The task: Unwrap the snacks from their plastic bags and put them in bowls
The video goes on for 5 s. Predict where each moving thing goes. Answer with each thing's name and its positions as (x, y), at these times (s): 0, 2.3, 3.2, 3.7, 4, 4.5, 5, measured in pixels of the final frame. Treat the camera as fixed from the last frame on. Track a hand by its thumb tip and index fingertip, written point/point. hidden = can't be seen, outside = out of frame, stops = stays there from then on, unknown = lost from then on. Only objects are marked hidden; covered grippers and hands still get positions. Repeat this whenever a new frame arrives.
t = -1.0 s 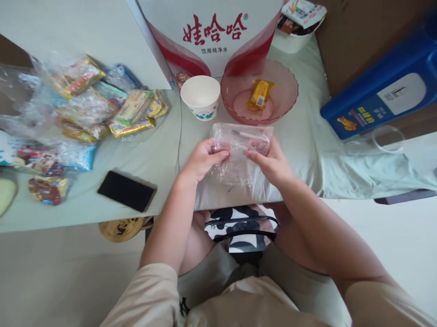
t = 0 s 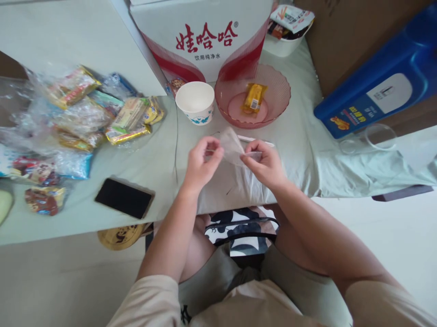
white-handled craft knife: (254, 141) (254, 141) (248, 143) (258, 160) (270, 155) (231, 150) (257, 147)
green-edged cracker packets: (130, 114) (159, 133) (229, 145) (231, 148) (228, 144) (202, 131) (226, 147)
clear plastic wrap: (130, 114) (156, 131) (232, 143) (233, 148) (231, 144) (205, 129) (224, 146)
left hand: (226, 148)/(219, 145) (146, 127)/(169, 128) (233, 155)/(231, 144) (243, 164)/(227, 132) (233, 156)/(232, 139) (217, 143)/(205, 129) (207, 144)/(191, 132)
right hand: (240, 156)/(247, 154) (238, 150)/(234, 150) (234, 155)/(242, 157) (243, 155)/(235, 151) (248, 149)/(243, 149) (232, 157)/(235, 170) (236, 163)/(234, 139)

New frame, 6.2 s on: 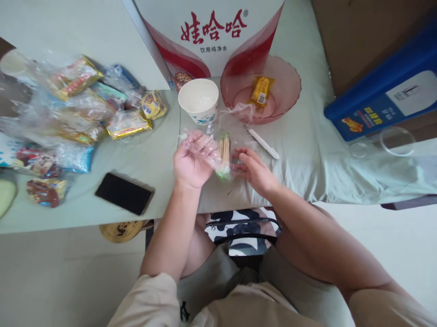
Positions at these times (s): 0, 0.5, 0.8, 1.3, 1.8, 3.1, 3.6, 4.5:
green-edged cracker packets: (224, 156) (247, 149) (242, 157) (235, 170) (257, 82) (244, 96) stops
clear plastic wrap: (217, 145) (236, 149) (236, 160) (173, 170) (168, 167) (234, 160) (230, 154) (234, 164)
left hand: (197, 130)/(202, 146) (201, 143)/(204, 141) (230, 167)/(225, 154) (117, 138)/(129, 149) (124, 136)/(137, 152) (206, 134)/(207, 143) (188, 131)/(183, 130) (176, 139)/(172, 149)
right hand: (234, 156)/(232, 154) (234, 148)/(237, 145) unknown

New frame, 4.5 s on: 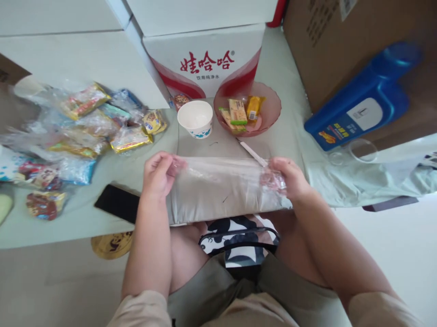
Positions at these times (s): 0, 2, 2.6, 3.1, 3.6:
clear plastic wrap: (227, 173) (225, 172) (219, 167) (221, 156) (233, 149)
left hand: (176, 152)/(172, 161) (211, 153)/(211, 164) (209, 157)/(204, 156) (216, 160)/(210, 156) (183, 141)/(190, 149)
right hand: (269, 160)/(275, 177) (239, 154)/(239, 159) (230, 162)/(233, 157) (229, 159)/(232, 159) (243, 154)/(250, 154)

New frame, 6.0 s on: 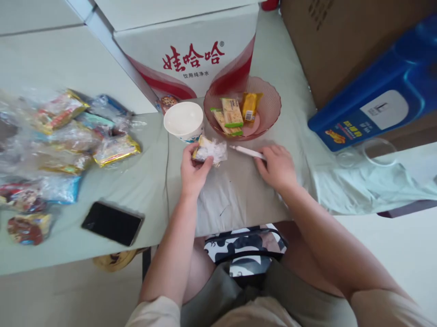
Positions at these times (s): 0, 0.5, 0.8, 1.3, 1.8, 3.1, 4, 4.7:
white-handled craft knife: (250, 152) (230, 163) (246, 167) (264, 160) stops
yellow cookie packets: (208, 151) (214, 157) (200, 157) (222, 164) (224, 168) (222, 171) (224, 165) (227, 164)
clear plastic wrap: (212, 151) (219, 157) (203, 156) (220, 161) (223, 166) (229, 169) (228, 164) (226, 182)
left hand: (215, 156)/(199, 145) (222, 165)/(208, 152) (203, 160)/(190, 152) (221, 169)/(217, 159) (216, 163)/(216, 165) (206, 165)/(206, 163) (201, 163)/(201, 164) (212, 172)/(210, 165)
right hand: (256, 160)/(255, 156) (237, 168)/(235, 169) (254, 168)/(251, 167) (231, 183)/(228, 160) (236, 181)/(232, 158) (261, 159)/(255, 160) (258, 160)/(253, 161) (243, 169)/(238, 165)

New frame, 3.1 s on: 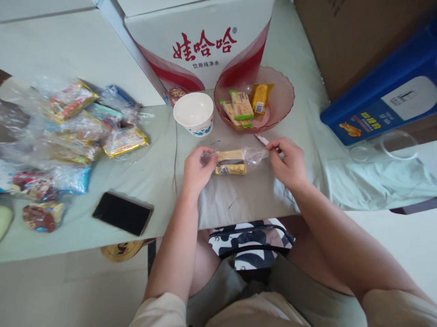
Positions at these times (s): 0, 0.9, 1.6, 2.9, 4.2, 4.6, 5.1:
yellow cookie packets: (231, 163) (234, 156) (236, 156) (250, 150) (273, 101) stops
clear plastic wrap: (238, 161) (238, 155) (234, 174) (207, 165) (233, 160) (230, 163) (235, 159)
left hand: (214, 157)/(215, 155) (210, 154)/(210, 156) (221, 163)/(218, 157) (184, 151)/(183, 150) (207, 147)/(202, 145) (196, 147)/(189, 137) (203, 146)/(199, 152)
right hand: (272, 151)/(265, 152) (269, 151)/(264, 152) (252, 161)/(247, 157) (247, 156)/(243, 153) (251, 142)/(255, 153) (264, 141)/(262, 150) (263, 140)/(265, 144)

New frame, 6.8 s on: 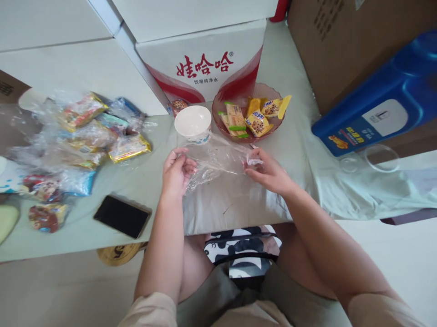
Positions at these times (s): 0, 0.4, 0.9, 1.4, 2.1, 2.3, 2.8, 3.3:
clear plastic wrap: (217, 159) (224, 162) (227, 173) (241, 205) (223, 178) (213, 166) (233, 190) (227, 170)
left hand: (189, 151)/(186, 152) (180, 157)/(173, 162) (184, 158)/(183, 169) (202, 179)/(205, 166) (224, 170)/(212, 144) (222, 178)/(209, 145) (206, 165)/(209, 172) (223, 165)/(218, 161)
right hand: (245, 170)/(247, 163) (274, 147)/(276, 146) (272, 153)/(273, 153) (234, 188)/(229, 185) (234, 174)/(231, 166) (238, 171)/(231, 161) (243, 160)/(247, 170) (236, 168)/(239, 163)

